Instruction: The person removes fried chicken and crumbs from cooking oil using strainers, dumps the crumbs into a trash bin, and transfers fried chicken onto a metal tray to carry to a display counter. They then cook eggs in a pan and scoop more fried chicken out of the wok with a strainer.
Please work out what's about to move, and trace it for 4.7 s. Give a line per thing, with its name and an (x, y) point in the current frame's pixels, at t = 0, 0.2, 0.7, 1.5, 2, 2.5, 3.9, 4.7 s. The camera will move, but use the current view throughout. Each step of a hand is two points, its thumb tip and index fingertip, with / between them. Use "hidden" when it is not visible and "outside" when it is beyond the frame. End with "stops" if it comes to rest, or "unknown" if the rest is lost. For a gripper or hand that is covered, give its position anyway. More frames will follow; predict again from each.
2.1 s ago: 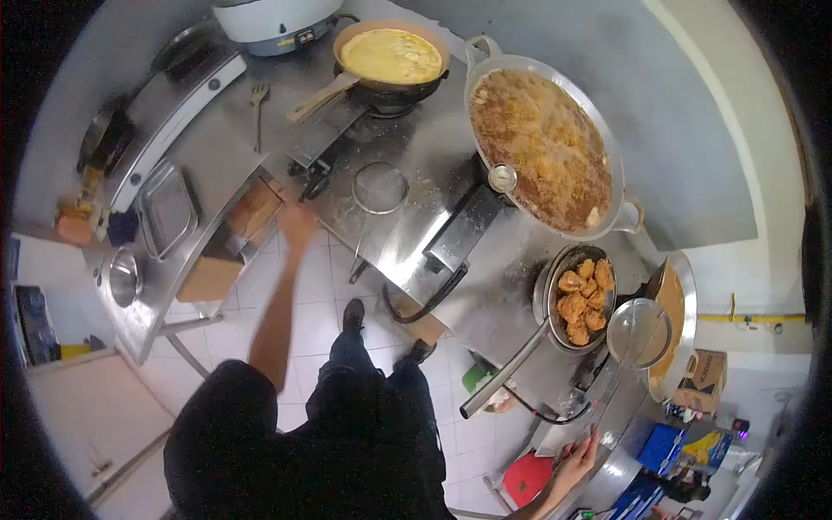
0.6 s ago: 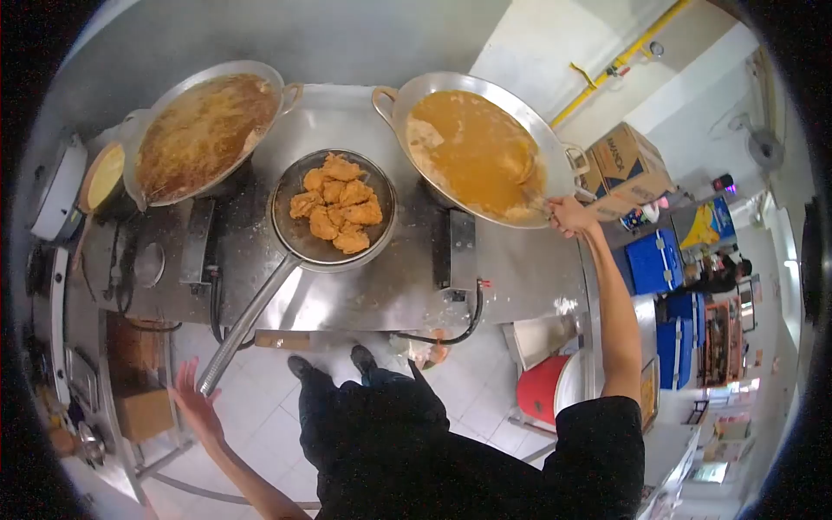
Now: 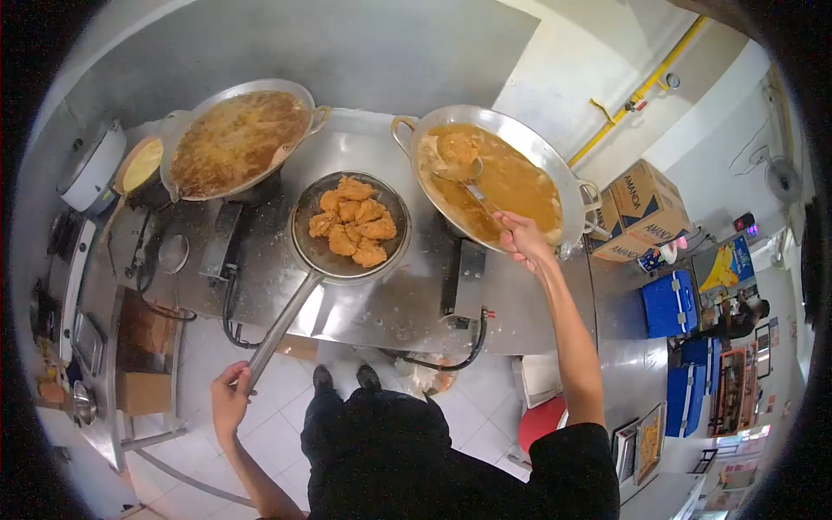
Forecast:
small fine-mesh skimmer: (456, 160) (450, 156) (423, 155) (329, 226) (354, 232) (361, 229) (482, 176) (474, 129)
piece of fried chicken: (456, 149) (454, 148) (433, 139) (337, 212) (336, 208) hidden (374, 205) (378, 205)
left hand: (246, 366)/(247, 363) (251, 371)/(249, 363) (264, 367)/(263, 360) (246, 361)/(245, 358) (242, 358)/(240, 356) (252, 360)/(239, 353) (242, 361)/(234, 360) (256, 363)/(242, 365)
right hand: (505, 216)/(495, 215) (503, 214)/(493, 212) (503, 242)/(493, 237) (419, 242)/(410, 245) (457, 266)/(443, 265) (454, 314)/(444, 311) (520, 195)/(514, 196) (526, 198)/(517, 194)

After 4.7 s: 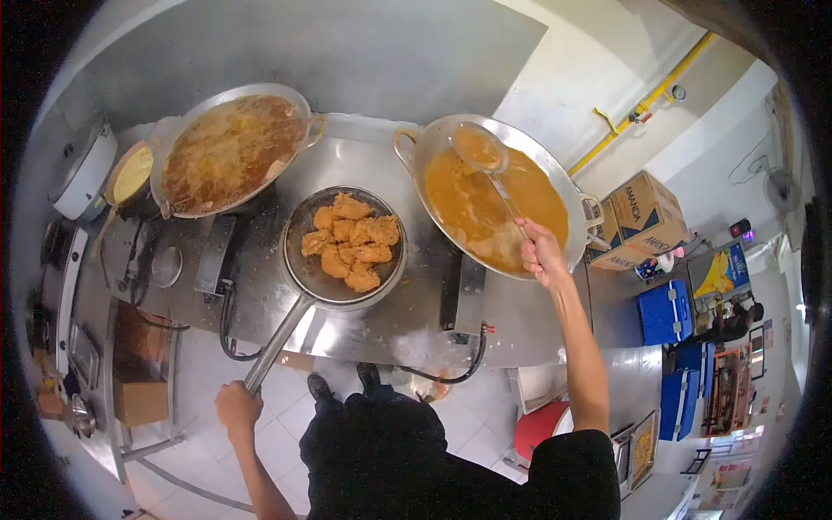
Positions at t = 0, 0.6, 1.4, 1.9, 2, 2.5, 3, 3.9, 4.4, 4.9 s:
small fine-mesh skimmer: (480, 148) (566, 187) (475, 223) (443, 192) (439, 185) (465, 187) (447, 180) (370, 308) hidden hidden
large long-handled steel strainer: (345, 244) (346, 245) (343, 245) (344, 243) (343, 244) (346, 228) (338, 241) (342, 243) stops
piece of fried chicken: (378, 230) (372, 228) (358, 225) (371, 227) (371, 226) (374, 202) (372, 225) (378, 225) (388, 227) hidden
left hand: (256, 388)/(243, 389) (259, 386)/(242, 389) (263, 396)/(254, 397) (306, 344)/(297, 358) (312, 349)/(296, 363) (327, 346)/(315, 360) (312, 371)/(299, 383) (325, 356)/(315, 366) (316, 356)/(293, 351) (279, 412)/(266, 408)
right hand: (531, 223)/(522, 218) (596, 255)/(596, 245) (523, 252)/(516, 253) (510, 262)/(500, 260) (510, 270)/(498, 268) (523, 280)/(512, 277) (512, 288)/(498, 285) (390, 332)/(377, 331) (470, 334)/(451, 339) (461, 334)/(461, 337)

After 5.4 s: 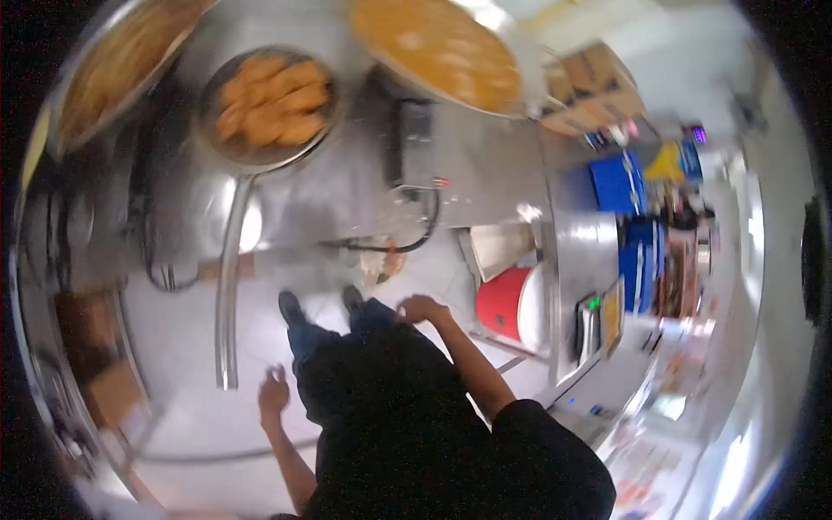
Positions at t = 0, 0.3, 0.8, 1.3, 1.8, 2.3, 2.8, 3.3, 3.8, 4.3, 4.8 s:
small fine-mesh skimmer: hidden hidden hidden hidden hidden hidden (328, 150) (314, 135) (342, 108) (132, 18) (132, 38)
rectangular metal tray: (611, 317) (611, 317) (615, 316) (589, 247) (465, 318) (360, 432) (303, 418) (256, 390) (220, 389) (189, 399) (167, 445)
left hand: (282, 363)/(269, 362) (334, 310)/(319, 305) (490, 284)/(478, 277) (572, 268)/(556, 249) (455, 391)/(447, 391) (392, 471)/(388, 466) (315, 459)/(309, 456) (265, 445)/(261, 441) (245, 452)/(243, 448) (232, 464)/(230, 453) (210, 492)/(207, 482)
right hand: (396, 314)/(401, 310) (503, 295)/(500, 291) (601, 313)/(599, 314) (573, 288)/(571, 283) (531, 275)/(528, 275) (304, 163)/(295, 191) (335, 95)/(321, 128) (334, 52)/(337, 74) outside/(435, 17) outside (165, 41)/(169, 42)

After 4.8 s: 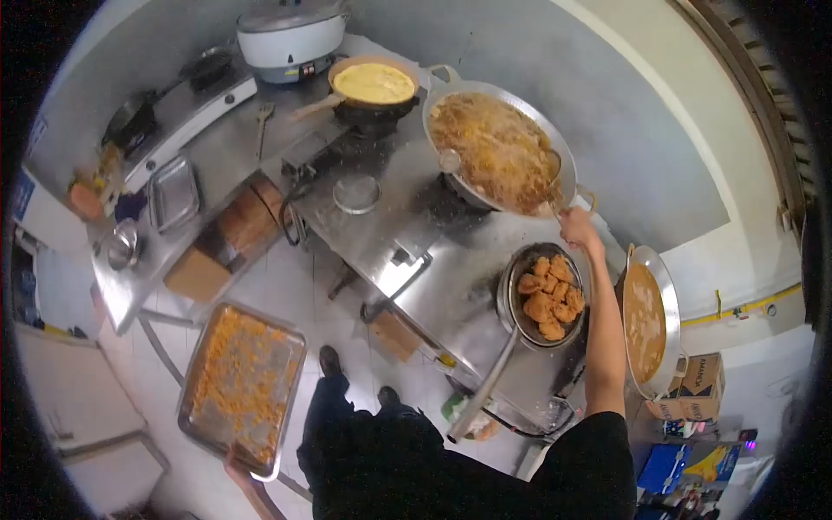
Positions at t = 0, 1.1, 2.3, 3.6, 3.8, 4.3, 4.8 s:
small fine-mesh skimmer: (543, 175) (532, 167) (545, 192) (510, 155) (501, 129) (543, 151) (553, 148)
rectangular metal tray: (242, 387) (223, 360) (338, 178) (337, 176) (337, 178) (302, 224) (235, 299)
left hand: (230, 445)/(235, 437) (218, 420)/(224, 410) (281, 220)/(277, 206) (284, 219)/(277, 207) (283, 220)/(278, 207) (247, 279)/(245, 275) (208, 369)/(213, 359)
right hand: (562, 216)/(558, 213) (555, 173)/(543, 167) (581, 209)/(574, 208) (529, 168)/(525, 172) (537, 169)/(527, 165) (579, 197)/(571, 198) (590, 211)/(582, 207)

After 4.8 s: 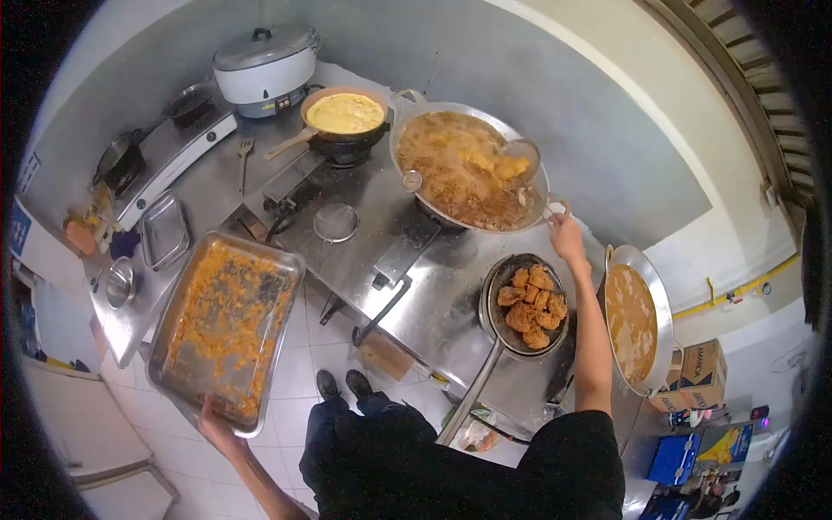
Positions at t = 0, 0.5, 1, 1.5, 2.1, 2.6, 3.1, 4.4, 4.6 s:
small fine-mesh skimmer: (517, 162) (529, 165) (201, 340) hidden hidden hidden hidden (45, 374) hidden
rectangular metal tray: (227, 330) (234, 364) (210, 380) (116, 492) hidden hidden hidden (48, 379) hidden
left hand: (207, 395)/(211, 386) (220, 429)/(228, 421) (216, 437)/(213, 426) (133, 518)/(138, 512) unknown
right hand: (559, 220)/(552, 217) (567, 225)/(562, 214) (499, 252)/(491, 233) (102, 466)/(95, 455) unknown

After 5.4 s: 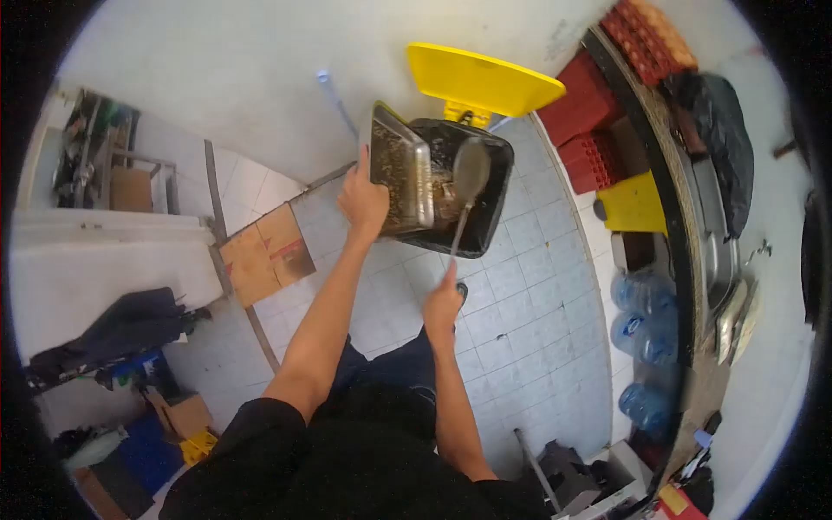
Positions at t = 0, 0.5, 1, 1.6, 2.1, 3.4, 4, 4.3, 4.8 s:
small fine-mesh skimmer: (471, 170) (246, 188) (148, 112) (136, 29) outside hidden hidden hidden hidden
rectangular metal tray: (398, 172) (235, 250) (147, 159) (138, 60) (143, 24) (114, 33) stops
left hand: (374, 186)/(362, 147) (209, 287)/(209, 279) (133, 198)/(135, 199) (123, 80)/(123, 84) (130, 34)/(129, 39) (102, 37)/(98, 40) (91, 65)/(95, 70) (93, 67)/(95, 67) (99, 49)/(100, 47)
right hand: (443, 278)/(452, 259) (297, 331)/(300, 322) (164, 162)/(170, 171) (140, 43)/(146, 45) (150, 4)/(152, 8) unknown

